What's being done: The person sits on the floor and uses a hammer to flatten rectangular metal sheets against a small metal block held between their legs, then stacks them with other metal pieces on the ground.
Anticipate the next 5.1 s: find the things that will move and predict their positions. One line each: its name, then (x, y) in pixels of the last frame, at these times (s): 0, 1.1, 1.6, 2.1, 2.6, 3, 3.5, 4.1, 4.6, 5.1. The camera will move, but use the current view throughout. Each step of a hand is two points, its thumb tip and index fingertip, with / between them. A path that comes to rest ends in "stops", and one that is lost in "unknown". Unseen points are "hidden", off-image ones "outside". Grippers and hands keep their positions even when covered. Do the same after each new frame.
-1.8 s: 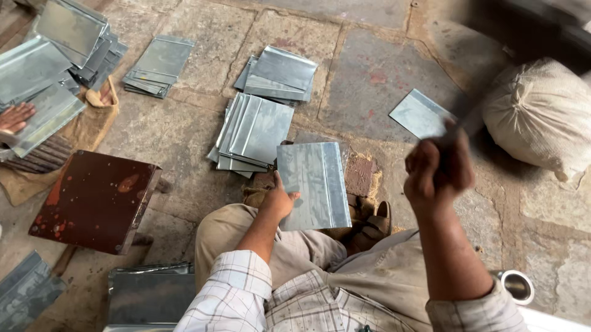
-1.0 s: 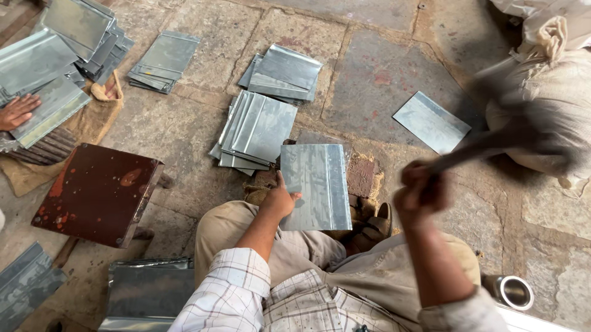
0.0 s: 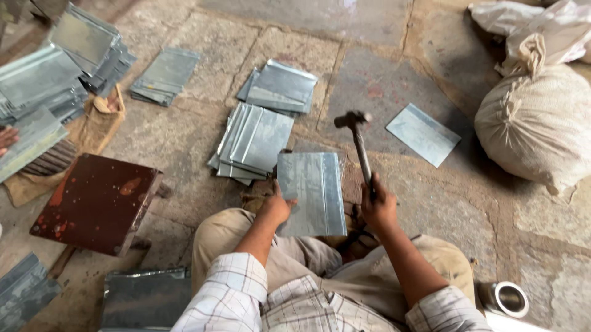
hammer: (361, 152) (358, 200) (354, 204) (365, 211) (368, 210) (375, 213) (369, 213) (366, 195) (353, 187) hidden
ridged rectangular metal sheet: (310, 194) (424, 112) (431, 121) stops
ridged rectangular metal sheet: (262, 138) (262, 138) (262, 138) (262, 138) (257, 135) (278, 141) (266, 133) (267, 153) (300, 202) (340, 182)
left hand: (295, 200)/(272, 177) (369, 135)/(364, 132) (254, 163)/(255, 164) (225, 165)/(234, 174) (243, 166)/(227, 158) (260, 169)/(244, 164) (237, 145)/(237, 148) (224, 122)/(225, 120) (311, 144)/(311, 146) (289, 164)/(258, 140)
right hand: (364, 189)/(370, 177) (352, 227)/(361, 218) (348, 229)/(358, 225) (356, 227)/(364, 228) (352, 223)/(369, 217) (361, 226)/(367, 229) (357, 226)/(364, 233) (361, 176)/(378, 161) (338, 205)/(339, 188) (376, 189)/(376, 181)

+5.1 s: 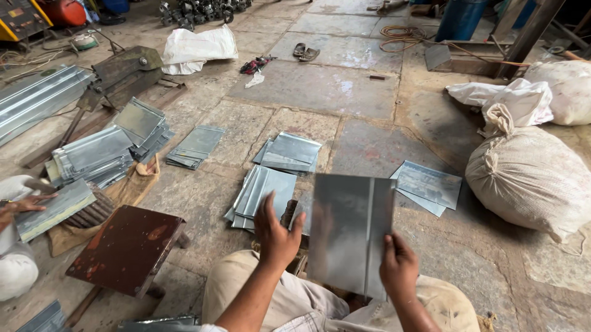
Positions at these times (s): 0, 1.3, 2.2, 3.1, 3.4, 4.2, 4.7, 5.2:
hammer: hidden (379, 229) (476, 172) (560, 271) (363, 240) (367, 233) (544, 314) (469, 166)
ridged rectangular metal sheet: (351, 235) (289, 216) (296, 213) (298, 214) (298, 212) (304, 218) (307, 220) (309, 221)
left hand: (306, 216)/(279, 196) (282, 225)/(277, 225) (287, 223)/(282, 223) (289, 223)/(283, 224) (290, 223)/(283, 224) (292, 227)/(286, 225) (295, 228)/(287, 231) (297, 229)/(289, 229)
right hand: (386, 240)/(385, 233) (378, 255)/(381, 255) (447, 206)/(444, 216) (482, 234)/(472, 231) (373, 267)/(376, 262) (372, 265)/(374, 262) (402, 252)/(405, 247) (431, 219)/(421, 218)

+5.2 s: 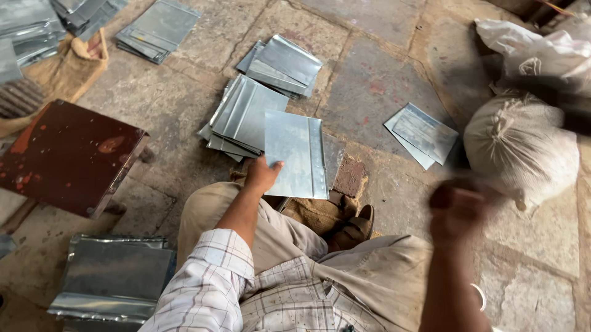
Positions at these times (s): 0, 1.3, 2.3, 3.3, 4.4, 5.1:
hammer: (513, 138) (358, 180) (468, 125) (550, 205) (350, 171) (345, 169)
ridged rectangular metal sheet: (295, 155) (297, 157) (295, 168) (293, 169) (291, 173) (290, 174)
left hand: (282, 163)/(273, 160) (283, 163)/(265, 152) (278, 169)/(265, 154) (280, 169)/(264, 153) (277, 170)/(262, 155) (276, 172)/(264, 160)
right hand: (445, 187)/(433, 183) (366, 208)/(364, 217) (438, 177)/(423, 183) (459, 168)/(436, 171) (353, 189)/(354, 197) (352, 182)/(355, 187)

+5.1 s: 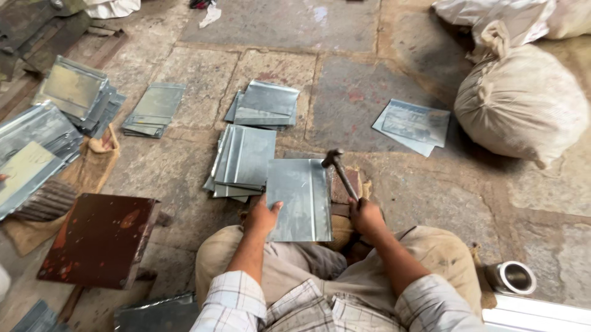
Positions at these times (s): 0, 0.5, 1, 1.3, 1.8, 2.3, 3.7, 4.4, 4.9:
hammer: (345, 181) (351, 147) (367, 194) (367, 198) (369, 201) (373, 197) (336, 203) (337, 202) (404, 164)
ridged rectangular metal sheet: (298, 199) (301, 199) (301, 190) (302, 165) (299, 185) (287, 178) (274, 169) (279, 169) (281, 169)
left hand: (281, 202)/(268, 193) (283, 202)/(268, 193) (281, 190)/(278, 194) (281, 172)/(281, 175) (258, 178)/(253, 172) (271, 184)/(264, 191) (271, 178)/(256, 187) (277, 176)/(260, 183) (278, 178)/(263, 186)
right hand: (356, 191)/(361, 195) (359, 175)/(361, 179) (371, 202)/(370, 219) (364, 205)/(365, 213) (367, 208)/(364, 212) (369, 205)/(373, 198) (343, 207)/(346, 195) (345, 205)/(345, 199) (388, 186)/(383, 182)

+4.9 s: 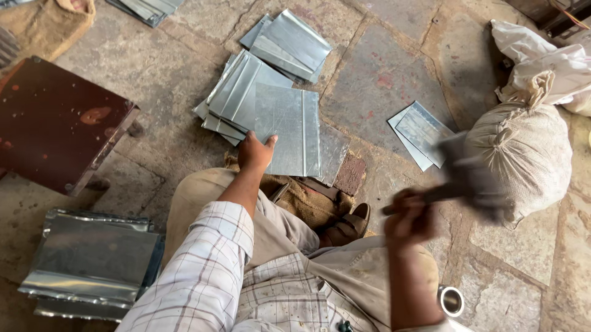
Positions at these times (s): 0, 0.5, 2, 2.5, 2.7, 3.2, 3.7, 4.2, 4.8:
hammer: (443, 191) (506, 155) (537, 218) (427, 149) (543, 203) (433, 145) (346, 184) (452, 212) (542, 214)
ridged rectangular metal sheet: (286, 130) (289, 134) (296, 142) (298, 146) (299, 146) (298, 145) (297, 148) stops
left hand: (277, 137)/(255, 138) (278, 140)/(253, 126) (281, 148)/(258, 131) stops
right hand: (415, 205)/(410, 199) (475, 188)/(472, 179) (483, 216)/(491, 199) (415, 180)/(410, 187) (473, 208)/(467, 200) (427, 176)/(418, 190) (344, 206)/(354, 197) (416, 206)/(408, 203) (490, 218)/(490, 197)

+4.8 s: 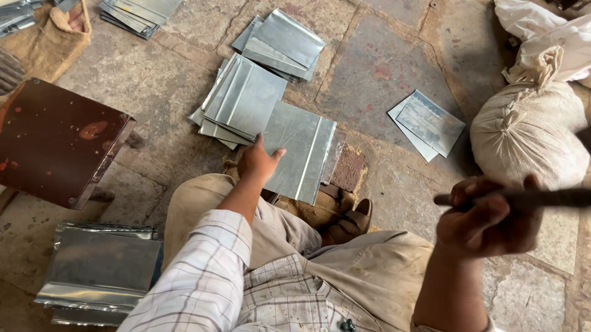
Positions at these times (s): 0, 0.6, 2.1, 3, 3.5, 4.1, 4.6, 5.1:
hammer: (545, 199) (484, 137) (536, 199) (349, 183) (474, 178) (526, 152) (448, 110) (359, 155)
ridged rectangular metal sheet: (297, 151) (302, 157) (298, 163) (296, 164) stops
right hand: (491, 206)/(491, 185) (452, 172)/(449, 173) (470, 204)/(477, 184) (350, 193)/(355, 185) (445, 196)/(435, 186) (483, 180)/(477, 153) (436, 150)/(428, 152) (361, 178)/(366, 176)

